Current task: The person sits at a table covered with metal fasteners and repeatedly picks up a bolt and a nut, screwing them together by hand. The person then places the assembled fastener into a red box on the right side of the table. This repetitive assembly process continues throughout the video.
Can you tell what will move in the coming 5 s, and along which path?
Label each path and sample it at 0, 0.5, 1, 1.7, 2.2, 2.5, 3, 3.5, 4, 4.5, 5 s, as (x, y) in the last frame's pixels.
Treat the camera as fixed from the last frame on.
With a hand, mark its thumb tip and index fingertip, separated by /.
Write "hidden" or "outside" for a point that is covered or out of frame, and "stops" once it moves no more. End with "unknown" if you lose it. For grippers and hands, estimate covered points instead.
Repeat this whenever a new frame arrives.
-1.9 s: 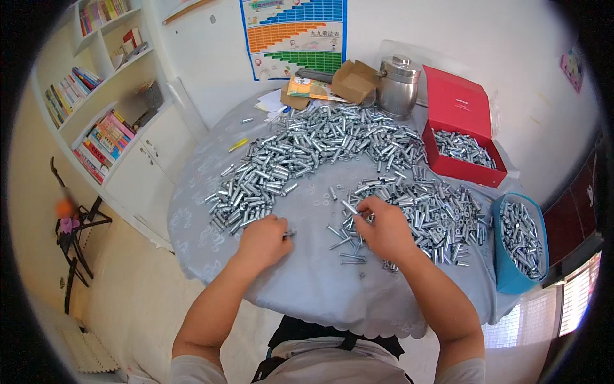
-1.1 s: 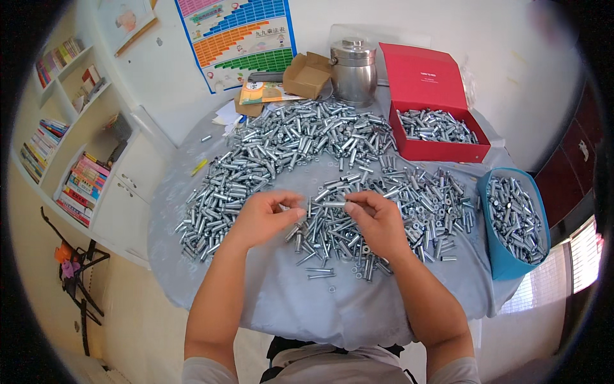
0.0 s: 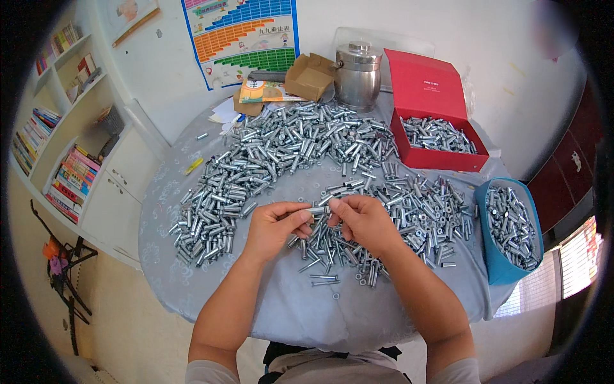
silver expansion bolt: hidden hidden hidden hidden hidden hidden hidden (295, 237) (308, 215) (319, 215) (319, 215)
left hand: (305, 212)/(309, 206) (306, 215)/(311, 208) (307, 214)/(313, 208) (301, 203)/(305, 223) (301, 200)/(306, 225) (300, 202)/(306, 220) (309, 211)/(311, 210) (295, 246)/(285, 238) (302, 223)/(303, 216) (305, 218)/(309, 213) (307, 217)/(312, 212)
right hand: (332, 209)/(331, 210) (331, 211)/(329, 205) (331, 215)/(328, 206) (336, 217)/(331, 206) (331, 222)/(329, 210) (336, 214)/(334, 197) (339, 214)/(337, 199) (351, 203)/(353, 188) (336, 210)/(337, 208) (330, 221)/(330, 210) (330, 223)/(330, 209)

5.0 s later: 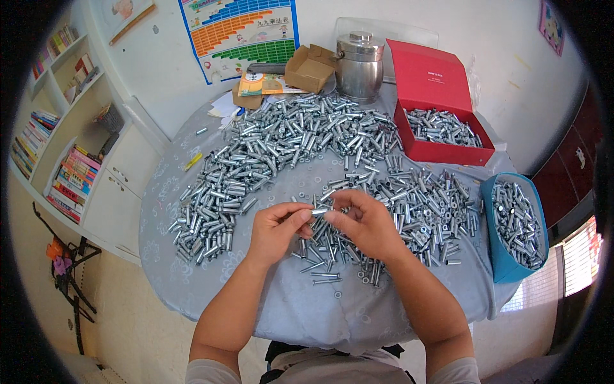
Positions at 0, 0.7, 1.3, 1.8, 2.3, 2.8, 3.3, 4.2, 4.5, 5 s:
silver expansion bolt: hidden hidden hidden hidden hidden (306, 217) (317, 213) (321, 214) (322, 213) (315, 207)
left hand: (306, 213)/(312, 208) (307, 211)/(311, 208) (301, 204)/(305, 204) (309, 212)/(311, 207) (308, 255)/(289, 244) (304, 225)/(304, 214) (306, 218)/(309, 213) (308, 216)/(312, 213) (309, 213)/(313, 215) (304, 206)/(307, 215)
right hand: (331, 219)/(331, 205) (335, 219)/(334, 205) (333, 215)/(332, 199) (338, 216)/(337, 204) (351, 203)/(353, 188) (336, 209)/(339, 207) (332, 217)/(332, 209) (332, 219)/(332, 207) (334, 220)/(333, 208) (343, 211)/(340, 193)

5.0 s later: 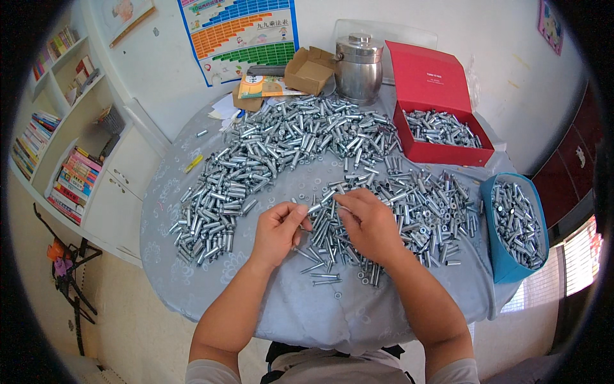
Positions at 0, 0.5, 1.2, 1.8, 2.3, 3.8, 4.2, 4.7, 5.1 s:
silver expansion bolt: (315, 208) (327, 211) hidden hidden hidden hidden hidden hidden hidden
silver expansion bolt: hidden hidden (255, 207) (313, 228) (325, 250) (330, 242) (335, 241) (334, 238) (340, 235)
left hand: (304, 207)/(307, 216) (312, 215)/(314, 215) (253, 212)/(250, 199) (305, 231)/(307, 222) (310, 253)/(312, 242) (313, 237)/(315, 248) (320, 235)/(320, 246) (327, 242)/(330, 235) (330, 239)/(334, 234)
right hand: (343, 212)/(340, 194) (341, 217)/(340, 205) (339, 207)/(340, 193) (329, 228)/(326, 234) (342, 246)/(336, 246) (348, 248)/(346, 231) (353, 240)/(349, 224) (347, 240)/(346, 235) (350, 236)/(349, 229)

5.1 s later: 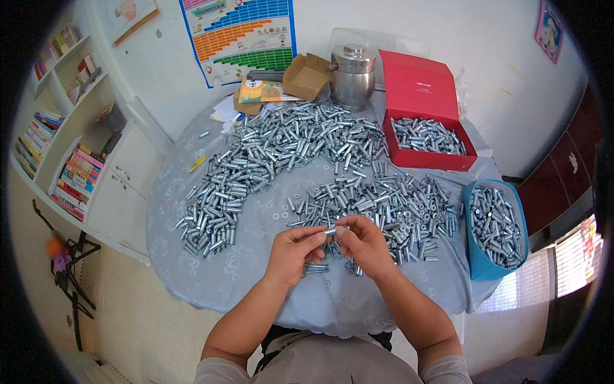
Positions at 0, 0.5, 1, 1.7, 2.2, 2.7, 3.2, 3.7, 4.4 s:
silver expansion bolt: hidden hidden hidden (313, 237) (338, 226) (335, 225) (331, 225) stops
left hand: (320, 234)/(324, 230) (318, 231)/(320, 227) (249, 236)/(247, 229) (312, 245)/(311, 234) (332, 226)/(332, 222) (325, 224)/(327, 224) (322, 224)/(325, 223) (321, 223)/(323, 223) (319, 216)/(321, 231)
right hand: (338, 232)/(337, 226) (341, 232)/(338, 223) (366, 215)/(366, 203) (331, 229)/(331, 241) (348, 218)/(345, 227) (345, 222)/(341, 220) (341, 227)/(338, 222) stops

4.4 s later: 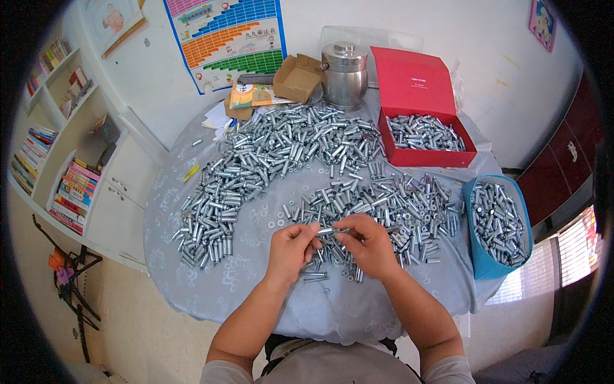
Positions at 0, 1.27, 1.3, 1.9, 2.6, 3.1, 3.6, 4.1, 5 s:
silver expansion bolt: hidden hidden hidden hidden (319, 223) (331, 233) (328, 230) stops
left hand: (315, 224)/(318, 238) (316, 231)/(313, 225) (316, 232)/(310, 224) (234, 225)/(232, 216) (308, 224)/(307, 216) (320, 233)/(324, 230) (315, 228)/(321, 227) (316, 229)/(321, 227) (310, 221)/(312, 239)
right hand: (339, 238)/(338, 230) (360, 223)/(363, 206) (362, 221)/(365, 204) (362, 220)/(364, 206) (345, 223)/(341, 227) (340, 232)/(337, 242) (337, 235)/(336, 228) (338, 237)/(336, 225) (342, 239)/(338, 229)

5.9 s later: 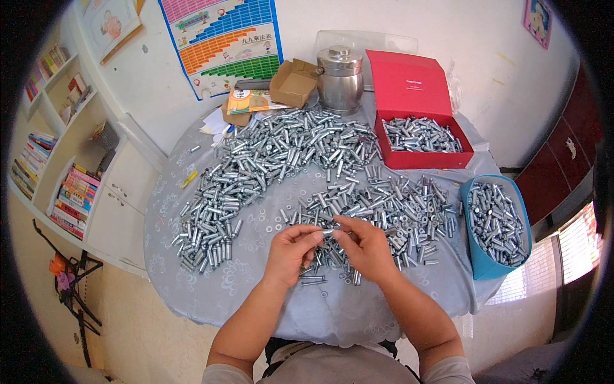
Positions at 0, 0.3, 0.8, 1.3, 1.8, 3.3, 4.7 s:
silver expansion bolt: (327, 232) (344, 222) hidden hidden hidden hidden hidden
silver expansion bolt: hidden hidden (241, 224) (307, 229) (322, 235) (325, 235) hidden
left hand: (318, 232)/(319, 232) (309, 232)/(311, 231) (241, 228)/(237, 221) (297, 232)/(298, 223) (309, 236)/(313, 234) (309, 233)/(313, 236) (306, 236)/(303, 227)
right hand: (337, 236)/(336, 226) (351, 229)/(353, 218) (354, 226)/(356, 214) (337, 232)/(334, 241) (336, 237)/(335, 229) (339, 236)/(334, 230) (359, 223)/(359, 211)

